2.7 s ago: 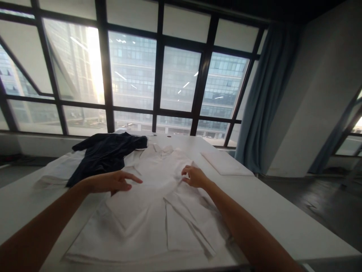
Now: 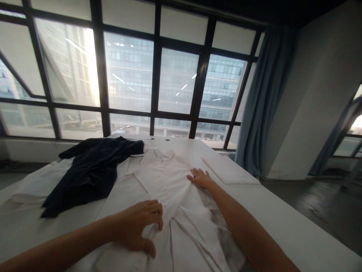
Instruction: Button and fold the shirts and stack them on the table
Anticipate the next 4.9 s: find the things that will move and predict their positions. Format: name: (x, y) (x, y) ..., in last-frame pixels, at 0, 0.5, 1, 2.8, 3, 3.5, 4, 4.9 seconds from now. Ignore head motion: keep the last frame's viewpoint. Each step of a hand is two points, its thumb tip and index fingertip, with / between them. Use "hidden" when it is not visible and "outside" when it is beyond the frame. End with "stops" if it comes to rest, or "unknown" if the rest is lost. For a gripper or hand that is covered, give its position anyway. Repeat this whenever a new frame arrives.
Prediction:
left hand: (158, 260)/(161, 232) (158, 213)/(158, 220) (144, 174)/(144, 168) (154, 152)/(152, 150) (155, 164)/(152, 159) (156, 163)/(154, 159) (156, 161)/(155, 157) (148, 167)/(147, 163)
right hand: (187, 176)/(191, 170) (188, 176)/(191, 170) (181, 175)/(184, 168) (187, 159)/(189, 156) (180, 164)/(181, 159) (178, 162)/(183, 158) (178, 162)/(181, 157) (184, 167)/(187, 164)

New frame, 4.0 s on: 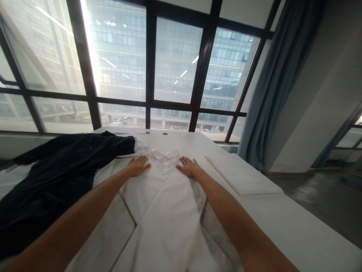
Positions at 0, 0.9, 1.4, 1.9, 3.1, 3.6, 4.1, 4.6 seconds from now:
white long-sleeved shirt: (159, 215) (159, 215) (159, 211) (164, 216) (176, 222) (170, 220) (170, 223) (166, 224)
left hand: (150, 164)/(148, 158) (138, 173)/(137, 167) (99, 215)/(85, 214) (95, 240)/(101, 223) unknown
right hand: (177, 165)/(180, 158) (185, 173)/(189, 168) (220, 200)/(228, 199) (224, 207)/(230, 210) (227, 221)/(218, 213) (173, 256)/(167, 236) outside/(171, 259) outside

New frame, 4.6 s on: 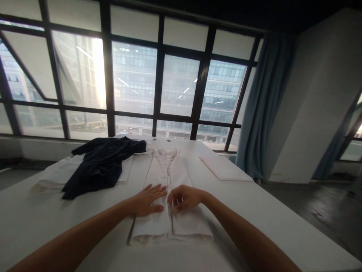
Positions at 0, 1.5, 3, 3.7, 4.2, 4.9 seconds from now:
white long-sleeved shirt: (169, 191) (165, 186) (166, 193) (168, 189) (168, 192) (167, 160)
left hand: (163, 208)/(168, 192) (169, 200)/(175, 188) (157, 162)/(158, 159) (164, 172)/(163, 167) (140, 191)/(151, 187) (147, 151)/(150, 162)
right hand: (174, 212)/(169, 202) (178, 162)/(173, 160) (172, 158)/(175, 159) (169, 169)/(173, 166) (192, 186)/(183, 179) (191, 159)/(186, 167)

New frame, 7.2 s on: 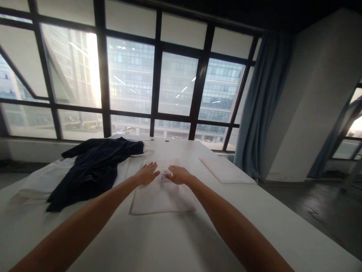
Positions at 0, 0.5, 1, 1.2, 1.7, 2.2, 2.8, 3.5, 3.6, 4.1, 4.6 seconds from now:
white long-sleeved shirt: (162, 189) (163, 185) (163, 185) (163, 185) (162, 182) (177, 174) (225, 164) (229, 168) stops
navy polo shirt: (94, 168) (94, 168) (94, 168) (94, 168) (94, 168) (94, 168) (94, 168) (94, 168) (92, 165) (112, 189) (122, 193)
left hand: (160, 173)/(159, 166) (156, 168)/(154, 163) (164, 191)/(162, 183) (161, 192)/(160, 183) (155, 195)/(156, 183) (155, 195)/(155, 183) (156, 194)/(156, 183) (120, 174)/(116, 170) (110, 175)/(109, 176) (157, 188)/(156, 193) (129, 183)/(130, 176)
right hand: (164, 176)/(167, 170) (167, 167)/(172, 162) (168, 183)/(170, 177) (169, 186)/(173, 179) (179, 177)/(188, 177) (194, 161)/(197, 161) (232, 155)/(239, 154) (200, 178)/(201, 172) (194, 181)/(195, 175) (188, 182)/(187, 179) (172, 184)/(170, 179)

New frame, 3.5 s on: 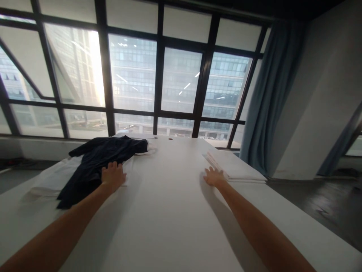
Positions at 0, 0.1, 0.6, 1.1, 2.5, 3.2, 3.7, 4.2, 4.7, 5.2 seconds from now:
navy polo shirt: (98, 163) (98, 165) (120, 189) (129, 192) (153, 215) (153, 222) (157, 218) (158, 218) (158, 206) (159, 207)
left hand: (125, 173)/(121, 169) (116, 174)/(114, 175) (163, 188)/(162, 193) (135, 182)/(135, 175) (138, 191)/(138, 180) (127, 179)/(127, 169) (104, 169)/(99, 164) (140, 180)/(141, 173) (159, 155)/(154, 160) (155, 160)/(155, 160)
right hand: (205, 177)/(206, 171) (199, 180)/(200, 175) (193, 182)/(191, 178) (177, 183)/(175, 179) (186, 195)/(178, 191) (185, 177)/(183, 174) (204, 162)/(205, 160) (190, 179)/(188, 175) (172, 155)/(175, 160) (174, 162)/(174, 157)

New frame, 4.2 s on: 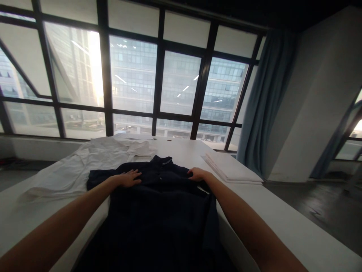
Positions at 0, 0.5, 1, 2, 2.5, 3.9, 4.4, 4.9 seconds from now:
navy polo shirt: (158, 218) (158, 207) (158, 208) (160, 215) stops
left hand: (140, 180)/(141, 173) (159, 156)/(154, 160) (155, 160)/(155, 161) (156, 163)/(156, 165) (154, 163)/(154, 163) (165, 173)/(165, 173) (164, 174)/(164, 173) (165, 176)/(167, 175)
right hand: (190, 179)/(188, 175) (172, 155)/(174, 161) (174, 163)/(173, 158) (176, 160)/(176, 161) (176, 160)/(177, 160) (175, 160)/(177, 160) (175, 164)/(172, 165) (177, 160)/(175, 160)

